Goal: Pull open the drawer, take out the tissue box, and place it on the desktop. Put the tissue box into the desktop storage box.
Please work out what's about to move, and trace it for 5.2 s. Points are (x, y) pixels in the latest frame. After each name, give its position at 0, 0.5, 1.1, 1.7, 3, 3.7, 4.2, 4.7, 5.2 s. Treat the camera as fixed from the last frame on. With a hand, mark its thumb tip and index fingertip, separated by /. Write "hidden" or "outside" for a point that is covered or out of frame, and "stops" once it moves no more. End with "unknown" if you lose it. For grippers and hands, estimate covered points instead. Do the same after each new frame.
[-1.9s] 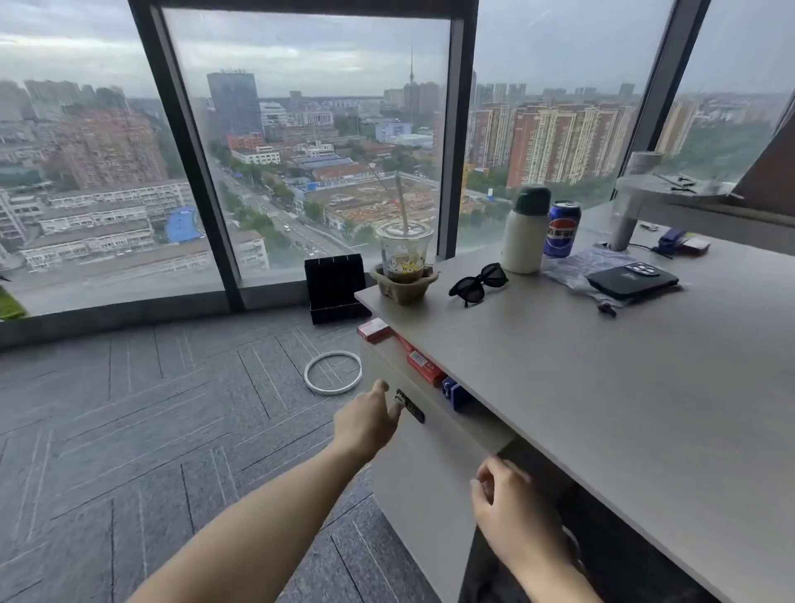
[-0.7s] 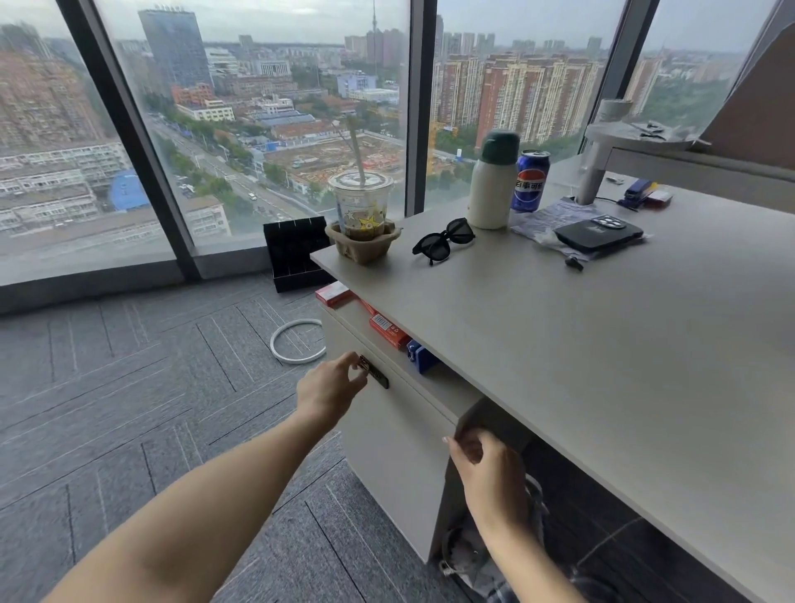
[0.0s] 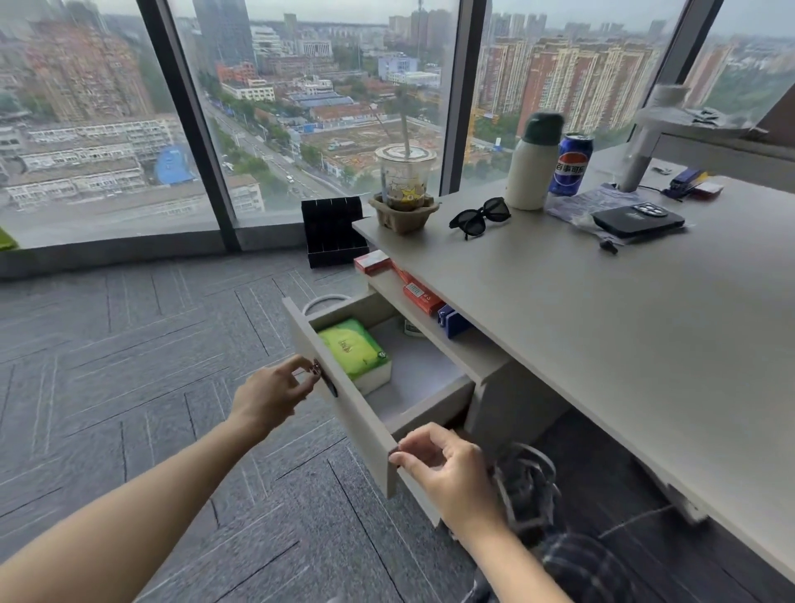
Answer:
grey drawer with lock: (352, 388) (349, 394) (349, 394) (349, 394) (349, 394) (349, 394) (369, 380) (411, 358) (418, 355)
green tissue pack: (354, 354) (354, 354) (360, 354) (356, 326) (523, 275) stops
left hand: (321, 372)/(313, 372) (333, 325)/(333, 313) (331, 358)/(360, 321) (330, 337)/(361, 286) (494, 280)/(501, 235) (325, 410)/(304, 362) (382, 397)/(350, 349) (444, 401)/(427, 350) (402, 380)/(412, 361)
right hand: (392, 456)/(401, 453) (375, 372)/(378, 363) (351, 382)/(390, 332) (357, 356)/(382, 298) (535, 296)/(562, 250) (353, 457)/(359, 428) (410, 446)/(419, 429) (464, 438)/(467, 417) (451, 419)/(444, 407)

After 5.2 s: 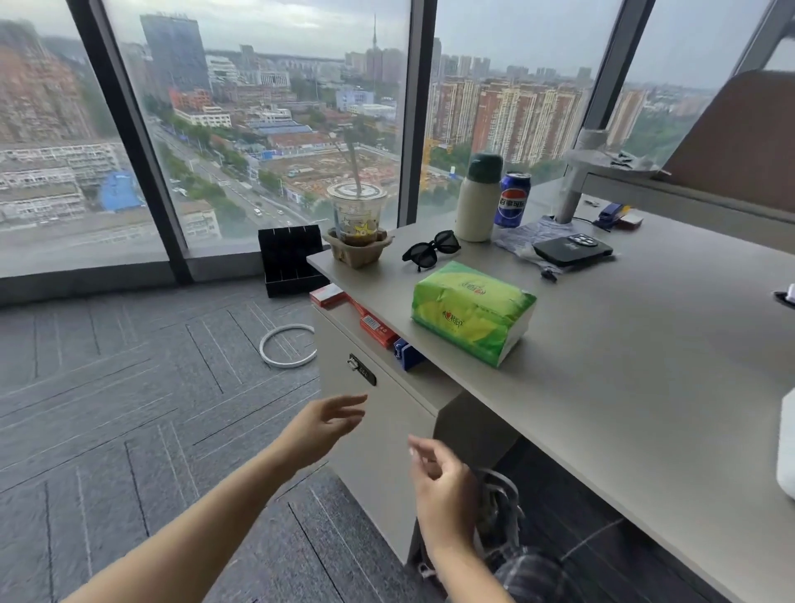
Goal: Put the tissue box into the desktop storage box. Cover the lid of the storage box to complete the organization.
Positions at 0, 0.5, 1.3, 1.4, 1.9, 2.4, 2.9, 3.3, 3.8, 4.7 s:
green tissue pack: (472, 312) (472, 312) (507, 323) (550, 309) outside outside outside outside stops
left hand: (359, 416)/(370, 396) (422, 272)/(427, 256) (467, 339)/(505, 278) (512, 325)/(551, 260) outside outside outside outside outside unknown
right hand: (410, 453)/(402, 442) (464, 271)/(452, 248) (518, 344)/(537, 285) (567, 332)/(586, 264) outside outside outside outside outside unknown

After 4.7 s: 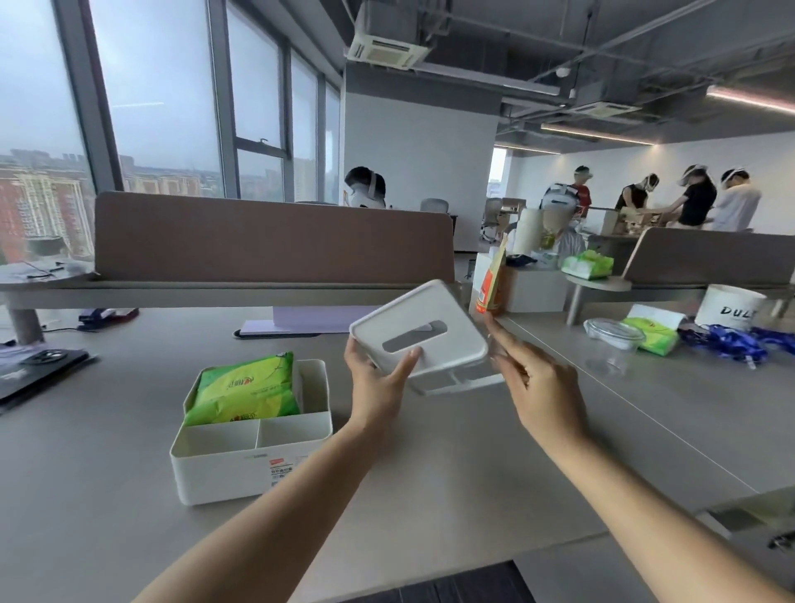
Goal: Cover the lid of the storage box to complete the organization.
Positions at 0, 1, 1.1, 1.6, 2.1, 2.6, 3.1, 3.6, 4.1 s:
white slotted storage box lid: (425, 341) (249, 357) (249, 367) (262, 390) (266, 396) (266, 400) (269, 404) (259, 400) (259, 398)
left hand: (422, 348)/(367, 325) (219, 382)/(165, 324) (217, 390)/(169, 336) (231, 405)/(192, 364) (234, 410)/(202, 369) (229, 388)/(218, 354) (235, 403)/(238, 362) (230, 432)/(234, 394) (230, 436)/(235, 397)
right hand: (494, 358)/(490, 315) (294, 364)/(311, 323) (292, 370)/(311, 332) (308, 388)/(323, 360) (307, 401)/(317, 371) (277, 392)/(297, 348) (273, 397)/(287, 354) (257, 424)/(257, 385) (259, 428)/(253, 390)

